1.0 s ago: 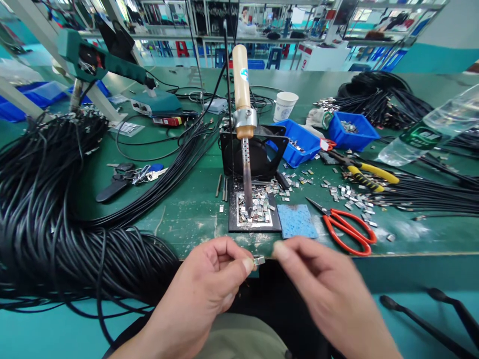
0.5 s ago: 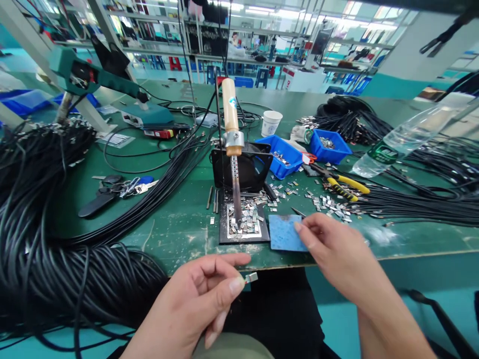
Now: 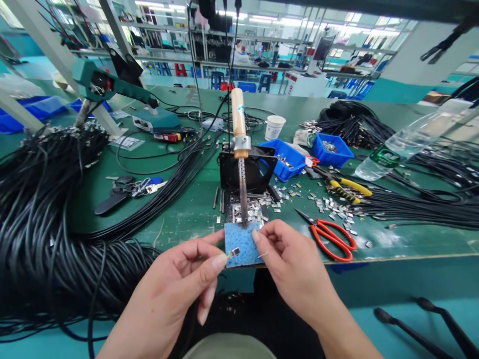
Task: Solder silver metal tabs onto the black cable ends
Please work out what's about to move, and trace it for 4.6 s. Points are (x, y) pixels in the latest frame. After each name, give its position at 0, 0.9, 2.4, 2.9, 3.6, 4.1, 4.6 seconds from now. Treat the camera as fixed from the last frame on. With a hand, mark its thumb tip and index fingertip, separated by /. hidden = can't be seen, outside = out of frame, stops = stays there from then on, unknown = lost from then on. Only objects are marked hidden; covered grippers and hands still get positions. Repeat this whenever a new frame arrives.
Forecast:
small silver metal connector: (234, 253) (243, 261) (249, 265) (250, 264) (252, 260) (252, 248) (250, 243)
blue square sponge: (243, 244) (286, 227) stops
short thin solder wire: (263, 254) (314, 260) hidden hidden (279, 260) hidden hidden
left hand: (229, 254)/(224, 275) (244, 254)/(239, 266) (253, 258)/(242, 271) (253, 258)/(241, 270) (253, 255)/(242, 266) (250, 244)/(241, 258) (248, 236)/(240, 249)
right hand: (254, 234)/(258, 249) (292, 232)/(292, 240) (251, 252)/(256, 274) (251, 252)/(255, 272) (262, 255)/(265, 253) unknown

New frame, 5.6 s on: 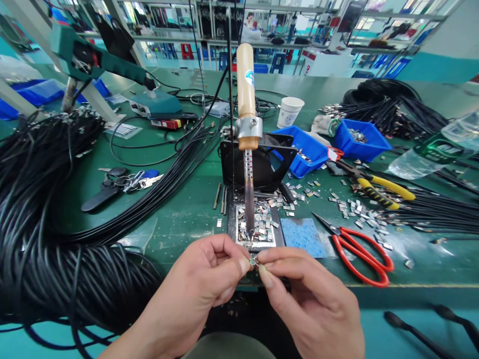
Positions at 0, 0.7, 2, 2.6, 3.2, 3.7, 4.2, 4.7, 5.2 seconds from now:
small silver metal connector: (253, 261) (254, 257) (252, 243) (253, 242) (252, 243) (253, 243) (253, 243) (256, 265) (261, 290)
short thin solder wire: (259, 263) (259, 260) hidden hidden hidden hidden hidden (262, 259) (272, 268)
left hand: (258, 255)/(243, 270) (256, 252)/(242, 267) (253, 241)/(240, 251) (254, 238)/(240, 249) (253, 239)/(239, 252) (253, 241)/(239, 251) (255, 240)/(239, 250) (256, 260)/(245, 275) (260, 293)/(257, 283)
right hand: (266, 273)/(263, 279) (264, 273)/(259, 276) (264, 256)/(259, 259) (264, 254)/(259, 259) (263, 254)/(257, 258) (264, 255)/(259, 258) (263, 255)/(259, 258) (272, 267)/(270, 273) (271, 277)/(274, 292)

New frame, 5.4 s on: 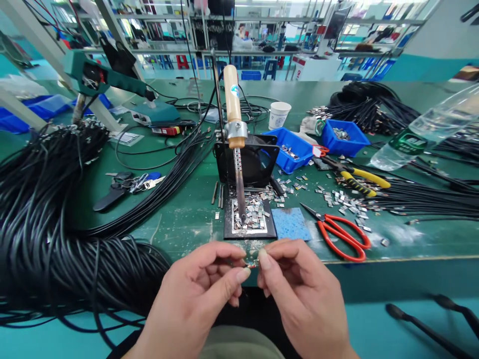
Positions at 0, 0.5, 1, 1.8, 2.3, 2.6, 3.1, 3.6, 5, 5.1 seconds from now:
small silver metal connector: (253, 265) (261, 283) (255, 288) (259, 279) (256, 281) (255, 279) (255, 280) (256, 280) (250, 279) (247, 279)
red-handled scissors: (338, 233) (338, 233) (338, 233) (338, 233) (338, 233) (338, 233) (338, 233) (338, 233) (294, 312) (288, 311)
short thin solder wire: (264, 246) (273, 253) (271, 258) (269, 266) (264, 281) (264, 280) (270, 282) (275, 285) hidden hidden
left hand: (249, 269)/(249, 263) (234, 288)/(254, 297) (236, 290)/(256, 302) (241, 285)/(252, 291) (237, 285)/(253, 292) (243, 284)/(251, 290) (250, 284)/(251, 285) (256, 278)/(254, 290) (247, 281)/(247, 284) (244, 280)/(245, 282)
right hand: (262, 256)/(263, 266) (262, 262)/(263, 272) (252, 290)/(262, 295) (276, 272)/(266, 273) (272, 277)/(257, 285) (270, 278)/(259, 285) (264, 268)/(264, 288) (262, 268)/(264, 286) (260, 311)/(251, 285) (258, 308)/(248, 282)

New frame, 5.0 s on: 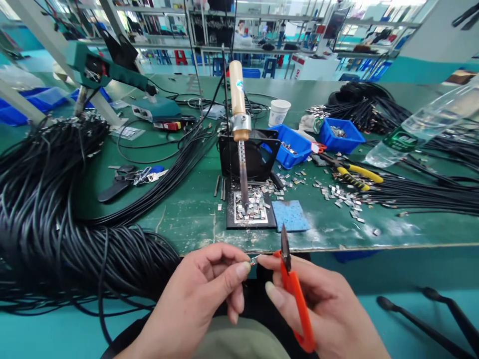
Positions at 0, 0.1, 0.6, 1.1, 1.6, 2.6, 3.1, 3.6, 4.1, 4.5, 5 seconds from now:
small silver metal connector: (253, 261) (250, 261) (251, 263) (249, 261) (250, 261) (254, 268) (256, 280) stops
red-handled scissors: (293, 287) (287, 287) (284, 285) (273, 298) (274, 297) (286, 289) (286, 294) (289, 290) (288, 287) (286, 288) (291, 289)
left hand: (250, 262)/(250, 266) (247, 261)/(248, 264) (251, 259)/(252, 261) (250, 258)/(254, 266) (250, 258)/(254, 269) (250, 260)/(253, 265) (252, 264)/(251, 280) (253, 264)/(252, 281) (255, 263)/(253, 279) (255, 262)/(252, 279) (248, 261)/(248, 281)
right hand: (262, 287)/(253, 267) (260, 285)/(251, 265) (258, 286)/(250, 274) (267, 293)/(285, 309) (271, 291)/(285, 307) (272, 281)/(296, 300) (277, 287)/(298, 303) (281, 279)/(296, 298) (283, 277)/(296, 297) (288, 279)/(295, 303) (283, 281)/(299, 303)

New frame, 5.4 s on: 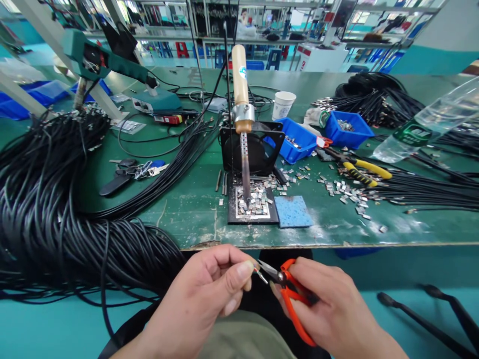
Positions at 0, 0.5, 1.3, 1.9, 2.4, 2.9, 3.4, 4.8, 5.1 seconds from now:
small silver metal connector: (260, 275) (259, 272) (249, 268) (264, 284) (265, 285) (265, 285) (267, 276) (264, 282) (265, 283)
red-handled scissors: (290, 292) (327, 236) (311, 265) (293, 296) (292, 294) (293, 292) stops
left hand: (253, 259)/(254, 278) (249, 257)/(256, 278) (245, 254)/(251, 273) (254, 268)/(259, 282) (257, 267)/(261, 285) (259, 269)/(261, 287) (262, 261)/(265, 280) (255, 263)/(257, 285) (256, 264)/(258, 286)
right hand: (283, 282)/(300, 304) (317, 240)/(326, 247) unknown

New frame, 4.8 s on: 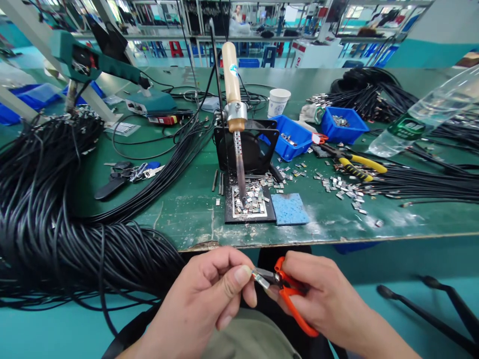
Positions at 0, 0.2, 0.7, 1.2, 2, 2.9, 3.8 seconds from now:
small silver metal connector: (261, 280) (262, 281) (262, 281) (264, 278) (265, 271) (244, 262) (248, 259)
red-handled scissors: (288, 289) (288, 288) (289, 285) (286, 288) (330, 260) (280, 288) (282, 286)
left hand: (252, 262)/(255, 284) (253, 263)/(255, 284) (252, 263)/(255, 285) (255, 261)/(256, 284) (255, 256)/(256, 282) (246, 255)/(248, 281) (245, 254)/(254, 281)
right hand: (272, 283)/(303, 297) (271, 281)/(303, 294) (274, 277)/(303, 292) (279, 275)/(300, 298) (307, 251)/(317, 268) (268, 281)/(293, 299) (270, 276)/(296, 295)

